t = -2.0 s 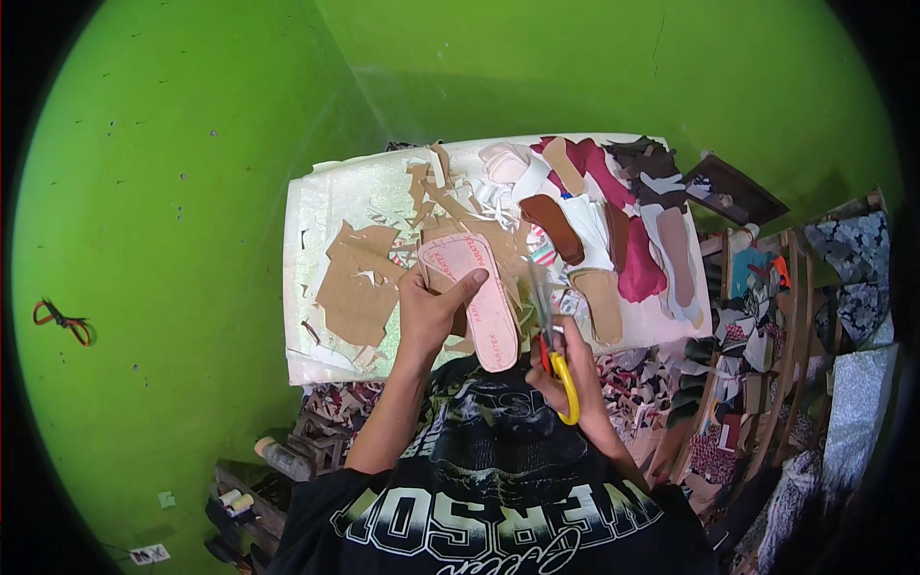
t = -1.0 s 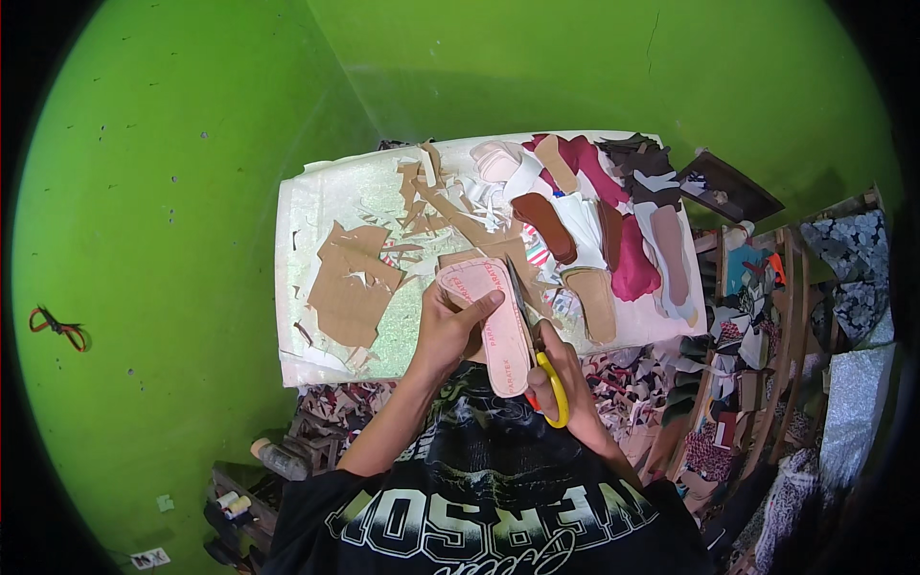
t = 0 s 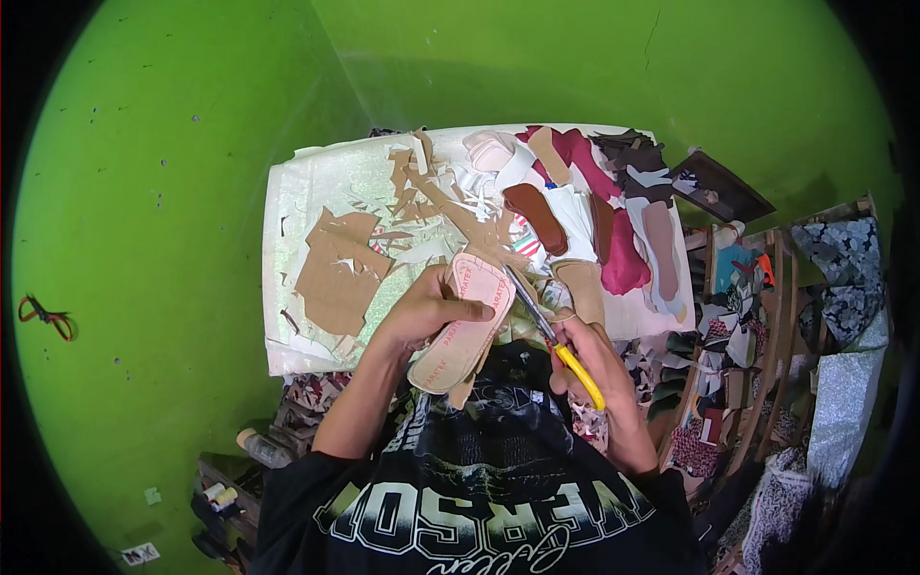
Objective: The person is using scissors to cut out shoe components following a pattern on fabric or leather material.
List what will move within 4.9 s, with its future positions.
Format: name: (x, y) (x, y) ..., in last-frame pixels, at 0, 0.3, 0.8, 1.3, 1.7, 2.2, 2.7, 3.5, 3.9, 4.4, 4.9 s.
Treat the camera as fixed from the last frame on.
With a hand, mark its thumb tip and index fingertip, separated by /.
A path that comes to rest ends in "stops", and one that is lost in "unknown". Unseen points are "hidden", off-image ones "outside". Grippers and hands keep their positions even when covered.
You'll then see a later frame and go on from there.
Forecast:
scissors with yellow and orange handles: (551, 335) (555, 335) (556, 334) (550, 332) (545, 332) (543, 332) (542, 335) (536, 311) (590, 309) (606, 298) (597, 274)
pink insole template: (466, 325) (468, 327) (466, 327) (475, 341) (469, 340) (472, 344) (473, 347) (493, 306) (500, 298) (520, 311) (522, 322)
small tan fabric piece: (473, 367) (472, 368) (464, 376) (460, 394) (450, 391) (452, 393) (453, 395) (470, 320) (494, 329) (518, 344) (536, 348)
left hand: (487, 315)/(489, 297) (492, 325)/(495, 295) (488, 319)/(492, 297) (496, 341)/(501, 321) (495, 348)/(501, 330) (498, 356)/(505, 336) (498, 360)/(507, 339) (499, 287)/(495, 267) (474, 290)/(464, 263) (488, 339)/(498, 303) (503, 351)/(510, 325)
right hand: (543, 381)/(557, 338) (543, 375)/(551, 332) (549, 364)/(558, 336) (544, 367)/(557, 336) (545, 371)/(548, 340) (540, 368)/(543, 337) (540, 372)/(538, 335) (496, 349)/(515, 302) (551, 309)/(574, 292) (568, 297)/(596, 276) (553, 289)/(578, 254)

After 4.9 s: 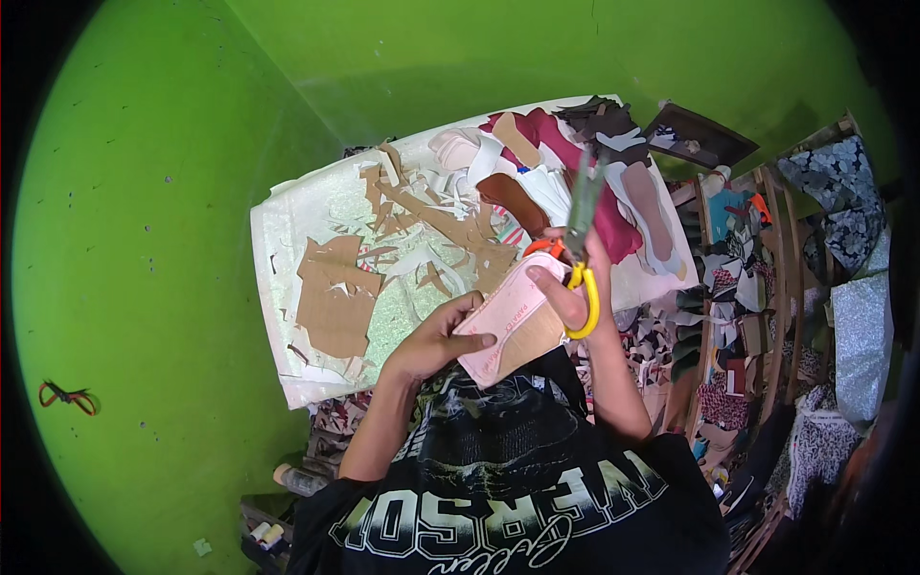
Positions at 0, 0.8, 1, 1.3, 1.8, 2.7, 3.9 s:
scissors with yellow and orange handles: (575, 250) (499, 324) (500, 320) (499, 317) (499, 316) (512, 320) (520, 330)
pink insole template: (509, 313) (406, 269) (408, 275) (410, 277) (407, 276) (406, 262) (443, 256)
small tan fabric piece: (528, 336) (418, 238) (419, 240) (420, 241) (416, 240) (427, 232) (476, 240)
left hand: (495, 345)/(499, 318) (440, 276)/(369, 262) (443, 277)/(378, 263) (445, 279)/(377, 268) (440, 275)/(378, 261) (441, 273)/(377, 245) (470, 285)/(426, 227)
right hand: (532, 274)/(551, 234) (482, 357)/(501, 343) (503, 355)/(502, 349) (511, 351)/(500, 336) (507, 358)/(495, 325) (497, 368)/(520, 319) (516, 375)/(524, 311)

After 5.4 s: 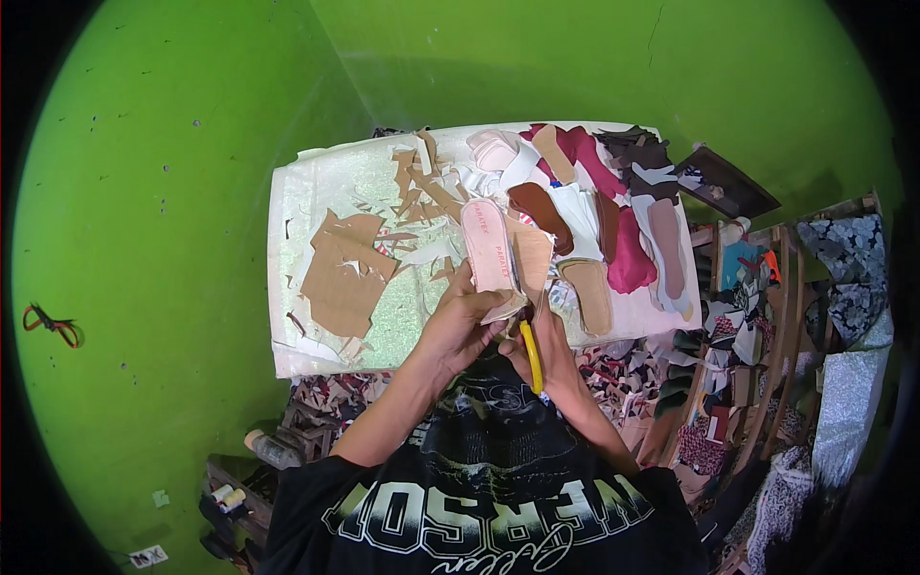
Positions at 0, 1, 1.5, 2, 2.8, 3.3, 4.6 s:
scissors with yellow and orange handles: (522, 313) (514, 308) (538, 285) (570, 280) (542, 336) (551, 343) (549, 304)
pink insole template: (490, 257) (480, 273) (486, 284) (499, 331) (478, 363) (468, 363) (453, 236)
small tan fabric piece: (525, 257) (502, 272) hidden hidden hidden hidden hidden
left hand: (504, 295)/(498, 251) (489, 313)/(493, 271) (497, 328)/(481, 268) (514, 335)/(505, 290) (507, 312)/(510, 305) (507, 324)/(505, 316) (451, 275)/(458, 268)
right hand: (490, 341)/(524, 289) (503, 333)/(517, 286) (516, 313)/(530, 302) (522, 302)/(549, 271) (507, 394)/(559, 335) (531, 411)/(567, 337) (533, 321)/(535, 303)

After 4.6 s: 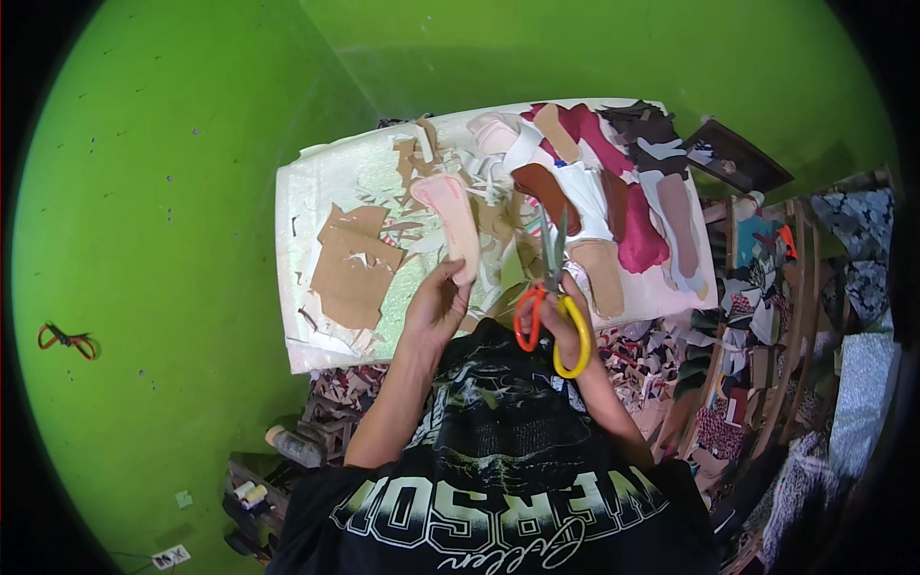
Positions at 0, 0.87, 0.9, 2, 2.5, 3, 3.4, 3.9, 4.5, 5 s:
scissors with yellow and orange handles: (552, 287) (528, 297) (528, 296) (535, 315) (527, 339) (533, 337) (531, 332) (551, 305) (579, 297) (573, 296)
pink insole template: (454, 223) (461, 276) (461, 276) (442, 256) (447, 257) (459, 257) (470, 261) (497, 280) (502, 337) (498, 347)
left hand: (453, 263)/(461, 255) (437, 236)/(464, 226) (434, 237)/(464, 226) (480, 280)/(418, 228) (486, 282)/(434, 244) (499, 289)/(435, 222) (505, 299)/(455, 226) (521, 324)/(487, 246) (511, 294)/(522, 284) (493, 286)/(497, 263)
right hand: (536, 307)/(539, 288) (496, 331)/(512, 299) (496, 331)/(512, 299) (494, 371)/(537, 313) (505, 412)/(538, 343) (508, 408)/(545, 344) (507, 399)/(541, 337) (539, 337)/(542, 314) (528, 311)/(561, 281) (521, 316)/(550, 282)

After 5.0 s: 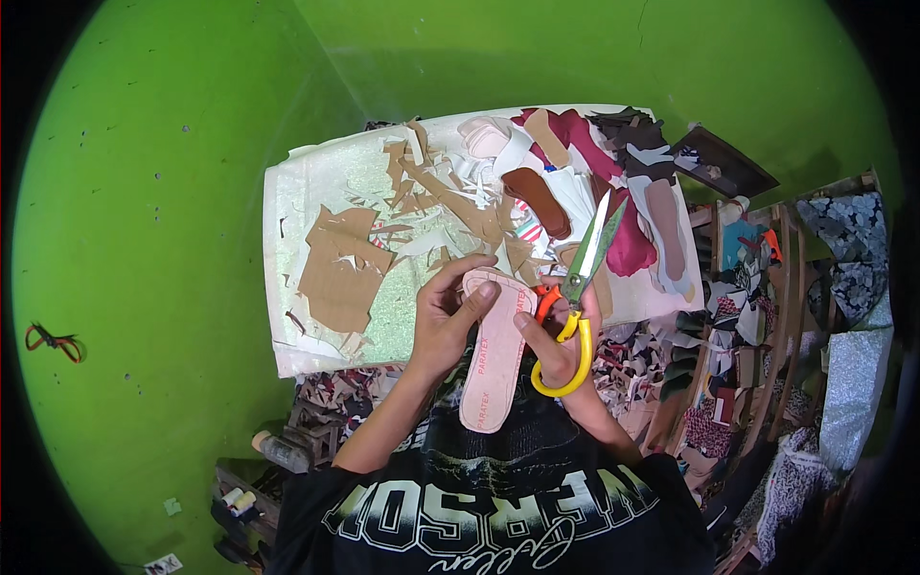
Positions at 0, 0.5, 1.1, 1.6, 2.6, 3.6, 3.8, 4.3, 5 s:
scissors with yellow and orange handles: (572, 296) (564, 321) (552, 331) (563, 339) (517, 280) (483, 276) stops
pink insole template: (496, 348) (469, 337) (470, 342) (477, 355) (447, 305) (419, 318) (415, 319) (428, 278) (434, 266)
small tan fabric piece: hidden hidden hidden hidden (461, 334) (410, 346) (401, 347) (376, 318) (482, 321)
left hand: (491, 287)/(494, 264) (485, 291)/(493, 286) (490, 300)/(498, 291) (505, 325)/(514, 311) (447, 265)/(461, 259) (392, 298)/(415, 285) (380, 301)/(406, 289) (353, 299)/(380, 290) (459, 305)/(460, 303)
right hand: (519, 316)/(546, 283) (525, 389)/(569, 317) (531, 406)/(564, 326) (537, 410)/(576, 328) (518, 299)/(532, 274) (430, 326)/(435, 316) (426, 324)/(429, 317) (420, 313)/(434, 306) (507, 354)/(504, 351)

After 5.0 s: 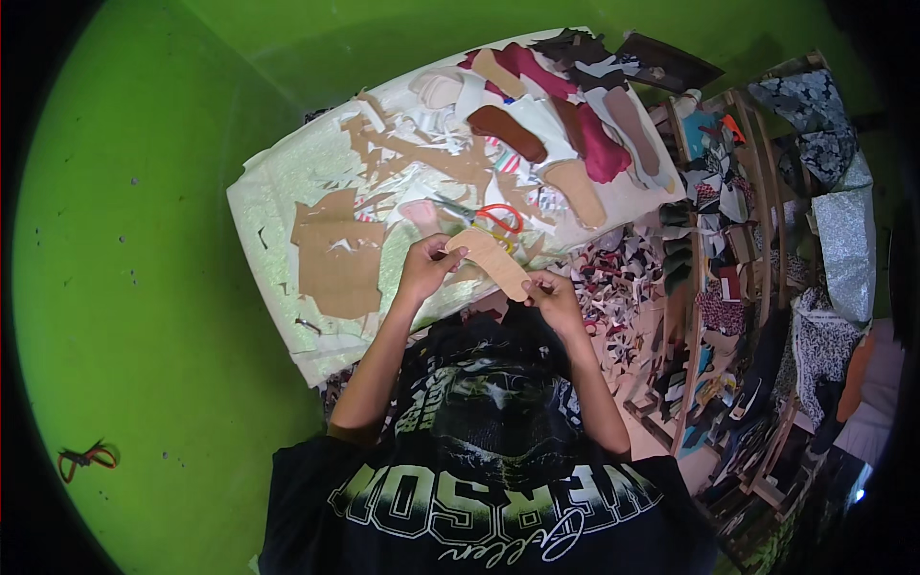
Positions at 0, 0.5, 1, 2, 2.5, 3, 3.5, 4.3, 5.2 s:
pink insole template: (418, 213) (418, 213) (418, 213) (418, 229) (319, 292) (320, 305) (334, 300) (328, 295) (324, 291)
small tan fabric piece: (490, 260) (565, 205) (574, 192) stops
left hand: (465, 252)/(464, 250) (538, 193)/(528, 198) (529, 213)/(525, 211) (353, 313)/(338, 311) (326, 306)/(346, 293) (330, 304)/(346, 297) (328, 303)/(345, 294) (330, 303)/(349, 292) (335, 304)/(339, 296)
right hand: (524, 284)/(520, 282) (595, 230)/(597, 223) (591, 218)/(597, 207) (442, 247)/(438, 222) (359, 286)/(352, 277) (362, 315)/(346, 300) (377, 306)/(361, 291) (364, 301)/(359, 287) (365, 287)/(348, 276)

